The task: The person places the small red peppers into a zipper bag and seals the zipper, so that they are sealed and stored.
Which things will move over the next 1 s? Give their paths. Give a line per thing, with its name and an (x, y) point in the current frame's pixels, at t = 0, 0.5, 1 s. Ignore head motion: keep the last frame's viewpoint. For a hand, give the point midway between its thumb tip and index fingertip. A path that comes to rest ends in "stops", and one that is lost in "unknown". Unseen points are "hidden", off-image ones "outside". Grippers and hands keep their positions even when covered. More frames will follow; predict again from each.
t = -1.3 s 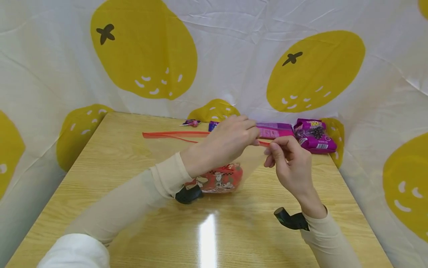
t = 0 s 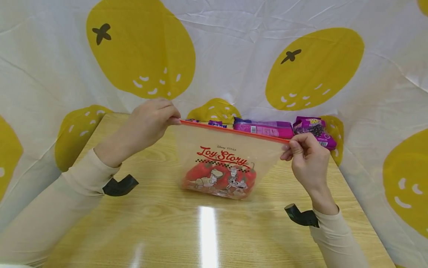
left hand: (179, 121) (177, 122) (183, 131)
right hand: (290, 143) (288, 131) (233, 140)

